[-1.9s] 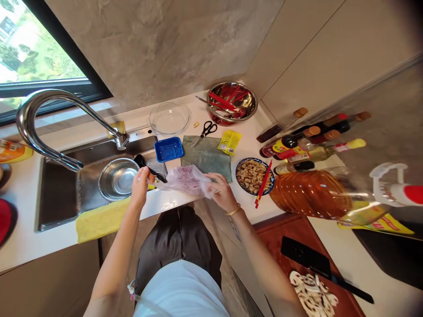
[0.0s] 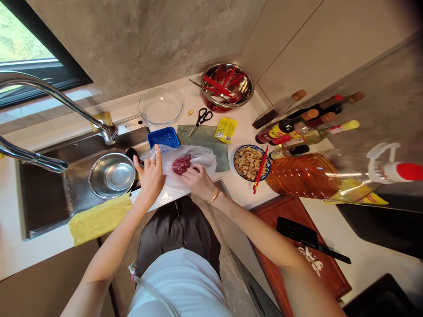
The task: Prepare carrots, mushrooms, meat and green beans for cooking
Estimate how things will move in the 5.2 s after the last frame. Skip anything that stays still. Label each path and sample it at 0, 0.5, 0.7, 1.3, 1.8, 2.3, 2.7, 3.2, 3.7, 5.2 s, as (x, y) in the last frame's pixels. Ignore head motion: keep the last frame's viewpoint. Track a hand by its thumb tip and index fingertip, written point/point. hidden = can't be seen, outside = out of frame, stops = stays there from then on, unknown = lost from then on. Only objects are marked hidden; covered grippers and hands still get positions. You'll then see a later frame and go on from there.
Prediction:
clear plastic bag: (192, 163) (199, 167) (199, 165) (196, 166) (197, 168) (203, 172) (200, 175) (199, 172) (199, 173) (195, 170)
large slab of raw meat: (182, 166) (194, 171) (194, 170) (193, 171) (191, 174) (196, 180) (198, 181) (195, 177) (194, 176) (190, 173)
left hand: (162, 172)/(156, 147) (182, 174)/(178, 153) (183, 173)/(179, 151) (180, 173)/(173, 152) (177, 181)/(172, 160) (188, 180)/(197, 169) (192, 187)/(200, 170) (203, 191)/(206, 183) (204, 189)/(207, 185) (195, 184)/(194, 181)
right hand: (184, 179)/(179, 177) (206, 167)/(205, 167) (194, 167)/(199, 168) (204, 172)/(205, 170) (204, 181)/(202, 179) (203, 187)/(200, 183) (206, 188)/(203, 183) (205, 191)/(204, 183) (211, 194)/(215, 178) (209, 176)/(211, 165)

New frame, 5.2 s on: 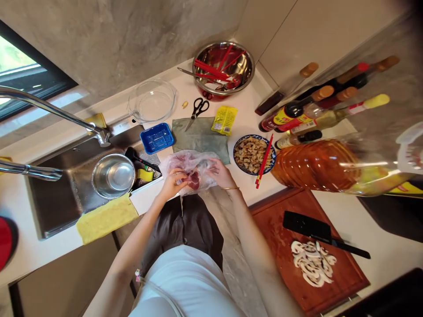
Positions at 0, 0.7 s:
clear plastic bag: (190, 167) (185, 175)
left hand: (191, 183)/(190, 179) (171, 190)/(168, 178)
right hand: (206, 172)/(208, 160) (211, 180)/(206, 174)

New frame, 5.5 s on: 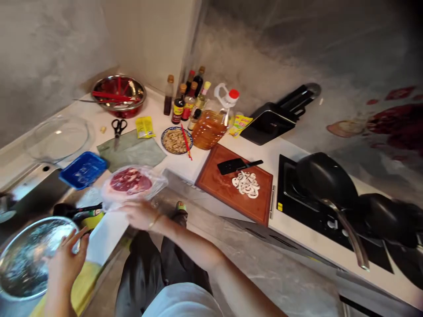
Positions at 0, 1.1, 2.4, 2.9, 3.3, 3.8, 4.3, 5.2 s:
large slab of raw meat: (130, 182) (130, 182) (130, 182) (130, 182) (130, 182) (128, 177) (128, 178) (118, 183)
black cleaver: (235, 166) (227, 174) hidden outside (77, 200) (141, 143) (143, 138) (119, 187)
chrome faucet lever: hidden (13, 193) outside outside outside stops
left hand: (104, 225)/(104, 218) (122, 200)/(121, 195) outside/(4, 187) unknown
right hand: (149, 202)/(145, 200) (244, 179)/(243, 174) unknown

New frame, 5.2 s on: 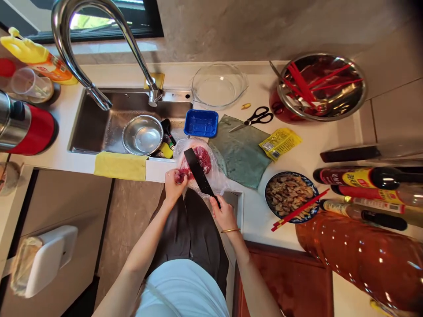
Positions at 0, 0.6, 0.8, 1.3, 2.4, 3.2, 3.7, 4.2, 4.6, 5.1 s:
large slab of raw meat: (200, 159) (198, 160) (198, 160) (197, 160) (196, 160) (191, 163) stops
black cleaver: (198, 173) (195, 177) (194, 176) (195, 180) (185, 177) (178, 169) (177, 175) (178, 181) (176, 180) (168, 167)
small piece of raw meat: hidden hidden hidden hidden (173, 177) (168, 184) (155, 183) (156, 183) (158, 188) (156, 187)
left hand: (184, 176)/(181, 174) (178, 174)/(178, 166) (185, 179)/(182, 169) (186, 177)/(179, 169) (173, 179)/(174, 178) (168, 180)/(170, 183) (159, 179)/(160, 181) (156, 183)/(158, 184) (156, 188)/(157, 188) (153, 189)/(153, 190)
right hand: (211, 199)/(209, 199) (205, 202)/(203, 202) (204, 202)/(203, 201) (209, 204)/(210, 201) (195, 198)/(196, 199) (188, 195)/(189, 195) (185, 196)/(187, 195) (186, 200)/(188, 200) (184, 198)/(187, 198) (180, 194)/(183, 195)

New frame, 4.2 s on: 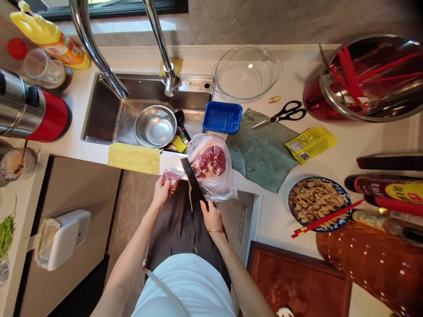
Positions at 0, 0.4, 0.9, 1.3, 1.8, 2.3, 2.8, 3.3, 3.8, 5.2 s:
black cleaver: (192, 179) (190, 177) (183, 164) (181, 163) (185, 180) (173, 169) (194, 163) (166, 130) (153, 125) (155, 118)
small piece of raw meat: (171, 180) (174, 185) (171, 185) (164, 182) (162, 174) (175, 178) (118, 158) (153, 99) hidden hidden
left hand: (172, 180)/(173, 181) (172, 185)/(172, 186) (169, 187)/(169, 187) (165, 184)/(165, 185) (165, 179)/(167, 180) (168, 180)/(169, 180) (114, 161)/(119, 159) (157, 99)/(155, 90) unknown
right hand: (200, 199)/(202, 199) (199, 197)/(201, 197) (196, 193)/(198, 193) (192, 190)/(194, 190) (192, 198)/(193, 197) (187, 199)/(189, 199) (204, 184)/(197, 194) (168, 140)/(167, 152) (154, 127)/(153, 138) (153, 130)/(154, 140)

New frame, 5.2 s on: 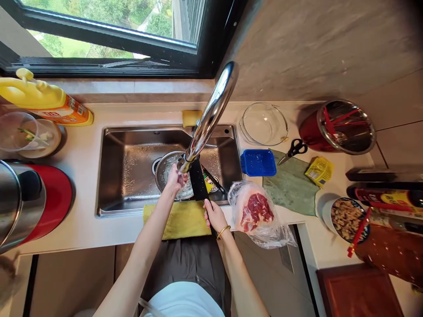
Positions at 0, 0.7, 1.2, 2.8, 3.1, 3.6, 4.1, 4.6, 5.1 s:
black cleaver: (198, 181) (181, 179) (201, 180) (196, 158) (193, 160) (194, 159) (197, 156) (195, 180) (209, 189)
small piece of raw meat: hidden (164, 169) hidden (182, 176) (178, 175) (179, 177) (172, 173) (170, 182) (180, 188)
right hand: (205, 199)/(204, 208) (187, 190)/(188, 199) (208, 196)/(209, 201) (205, 165)/(206, 159) (205, 165)/(206, 159) (205, 166)/(205, 160) (209, 164)/(211, 159) (205, 200)/(206, 201) (216, 215)/(215, 216)

